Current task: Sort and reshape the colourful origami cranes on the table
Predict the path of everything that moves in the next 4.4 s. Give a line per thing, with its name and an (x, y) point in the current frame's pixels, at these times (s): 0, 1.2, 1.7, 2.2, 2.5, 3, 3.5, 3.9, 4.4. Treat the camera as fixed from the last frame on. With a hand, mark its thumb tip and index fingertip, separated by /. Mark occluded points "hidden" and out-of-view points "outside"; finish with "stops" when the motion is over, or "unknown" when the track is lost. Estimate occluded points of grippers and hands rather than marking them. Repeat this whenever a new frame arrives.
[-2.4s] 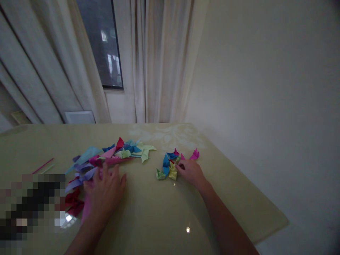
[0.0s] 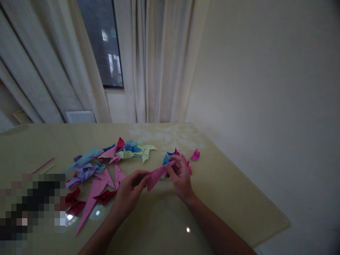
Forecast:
pink paper plane: (158, 175) (169, 175) (172, 186) (175, 194) (176, 198) (179, 204) stops
small red origami: hidden (138, 172) (135, 172) (148, 175) (154, 179) (171, 176) (171, 174) (171, 172) hidden
pink paper plane: (119, 176) (119, 176) (119, 176) (119, 176) (119, 176) (121, 171) (124, 169) (136, 169) (165, 186)
left hand: (149, 176)/(152, 175) (138, 173)/(138, 173) (142, 171)/(138, 172) (151, 178)/(153, 173) (152, 179)/(154, 166) (130, 180)/(132, 178) (137, 179)/(138, 181) (133, 169)/(134, 167) (154, 180)/(149, 168)
right hand: (167, 165)/(169, 159) (174, 157)/(175, 159) (170, 167)/(169, 167) (160, 192)/(161, 192) (154, 180)/(152, 179) (174, 176)/(173, 176) (170, 175)/(170, 173) (168, 171)/(168, 172) (163, 178)/(158, 179)

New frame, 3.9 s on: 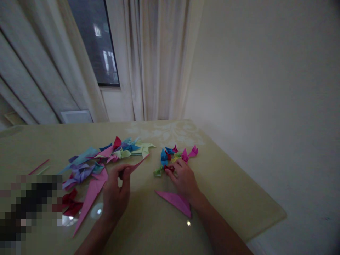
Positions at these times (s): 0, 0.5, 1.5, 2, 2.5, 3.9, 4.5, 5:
pink paper plane: (132, 169) (161, 185) (162, 179) (163, 175) (177, 188) (167, 204) (175, 204) (175, 204)
pink paper plane: (105, 178) (105, 178) (105, 178) (105, 178) (105, 178) (105, 178) (108, 168) (148, 166)
left hand: (129, 168)/(130, 166) (151, 179)/(146, 166) (159, 184)/(160, 191) (158, 186)/(162, 184) (162, 198)/(165, 202) (159, 199)/(162, 201) (105, 177)/(109, 173) (142, 173)/(145, 169)
right hand: (166, 169)/(166, 169) (160, 176)/(155, 177) (167, 169)/(165, 173) (176, 169)/(175, 165) (190, 166)/(184, 169) (164, 200)/(164, 198) (165, 200)/(165, 199) (165, 198)/(164, 186)

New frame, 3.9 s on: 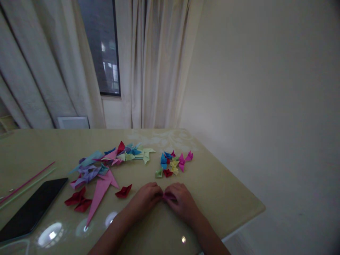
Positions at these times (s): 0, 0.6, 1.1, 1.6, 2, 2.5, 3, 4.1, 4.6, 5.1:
pink paper plane: (113, 179) (114, 169) (153, 165) (176, 185) (173, 180) (172, 183) (173, 198) (163, 201) (171, 199) (171, 199)
small light blue origami: (104, 170) (104, 170) (104, 170) (104, 170) (104, 170) (104, 170) (104, 170) (126, 170) (141, 166) (168, 189)
left hand: (160, 197)/(163, 199) (111, 177)/(114, 174) (148, 171)/(150, 168) (164, 184)/(166, 183) (161, 180)/(161, 180) (163, 185)/(163, 186) (163, 197)/(164, 198) (123, 174)/(123, 173) (140, 170)/(139, 170) (164, 193)/(168, 187)
right hand: (165, 198)/(165, 196) (166, 198)/(165, 197) (167, 192)/(166, 184) (185, 176)/(182, 181) (178, 181)/(177, 184) (186, 178)/(179, 184) (175, 185)/(174, 188) (162, 205)/(163, 200) (168, 193)/(169, 191) (173, 191)/(169, 188)

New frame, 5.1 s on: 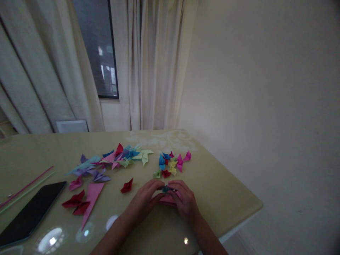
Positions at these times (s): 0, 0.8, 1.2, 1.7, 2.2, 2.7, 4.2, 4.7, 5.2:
small light blue origami: (166, 189) (172, 180) stops
purple origami boat: (100, 176) (98, 171) (123, 170) (153, 183) (155, 180) (176, 154) (185, 159) stops
blue origami boat: (162, 162) (162, 162) (162, 162) (162, 162) (162, 162) (162, 162) (162, 162) (157, 152) (177, 150)
left hand: (162, 193)/(166, 187) (108, 175)/(106, 174) (124, 166)/(127, 164) (155, 179)/(153, 179) (153, 179)/(152, 179) (152, 180)/(156, 174) (161, 178)/(163, 173) (156, 150)/(156, 151) (180, 148)/(176, 151)
right hand: (171, 191)/(167, 188) (178, 184)/(174, 180) (172, 175)/(169, 171) (154, 187)/(151, 177) (158, 178)/(156, 173) (178, 155)/(179, 157) (182, 160)/(182, 155) (183, 157)/(182, 156) (187, 156)/(185, 156)

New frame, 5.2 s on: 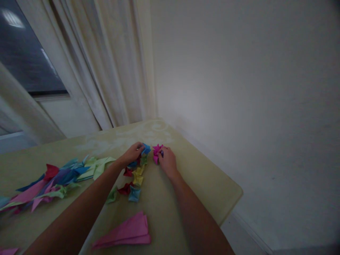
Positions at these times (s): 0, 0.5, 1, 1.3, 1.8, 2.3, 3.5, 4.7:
purple origami boat: (161, 153) (166, 151) (161, 151) (155, 161) stops
blue origami boat: (146, 149) (145, 161) (131, 153) (130, 157) stops
magenta origami boat: (156, 155) (159, 152) (143, 160) stops
magenta origami boat: (159, 148) (162, 146) (160, 144) (164, 145) (157, 149) (147, 154) stops
pale green paper pinwheel: (98, 166) (98, 166) (98, 166) (98, 166) (98, 166) (101, 162) (133, 127) (134, 140)
small pink origami boat: (38, 202) (38, 202) (38, 202) (38, 202) hidden hidden (42, 193) (83, 179)
left hand: (148, 146)/(145, 150) (146, 157)/(144, 161) (132, 151)/(130, 153) (128, 158)/(130, 154) (89, 173)/(91, 167) (97, 170)/(96, 173) (46, 189)/(56, 181) (75, 173)/(81, 170)
right hand: (160, 153)/(158, 153) (163, 149)/(161, 150) (153, 150)/(156, 144) (160, 145)/(163, 139) (155, 150)/(157, 145) (150, 150)/(147, 149) (138, 131)/(137, 129) (83, 175)/(87, 174)

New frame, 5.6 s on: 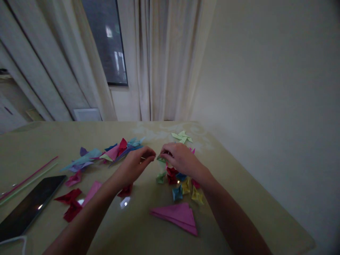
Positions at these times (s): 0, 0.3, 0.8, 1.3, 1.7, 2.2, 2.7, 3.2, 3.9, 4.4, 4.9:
small pale green origami: (161, 159) (185, 162) (185, 162) (185, 162) (185, 162) (185, 162) (185, 162) hidden hidden hidden hidden
purple paper plane: (123, 154) (134, 153) (156, 152) (177, 166) (184, 212) (185, 225) (176, 219) stops
blue origami boat: (131, 150) (131, 150) (149, 163) (153, 162) (150, 165) (150, 155) (159, 167) (175, 160) hidden hidden (179, 170)
light blue paper plane: (140, 154) (140, 154) (140, 154) (140, 154) (140, 154) (142, 154) (143, 153) (145, 153) (134, 165) (144, 157) (166, 184)
right hand: (162, 154)/(162, 157) (180, 148)/(179, 147) (157, 157)/(155, 146) (181, 169)/(181, 159) (197, 203)/(198, 202) (199, 228)/(200, 222) (187, 204)/(190, 194) (181, 161)/(178, 157) (153, 155)/(153, 150) (147, 160)/(150, 162) (172, 190)/(180, 193)

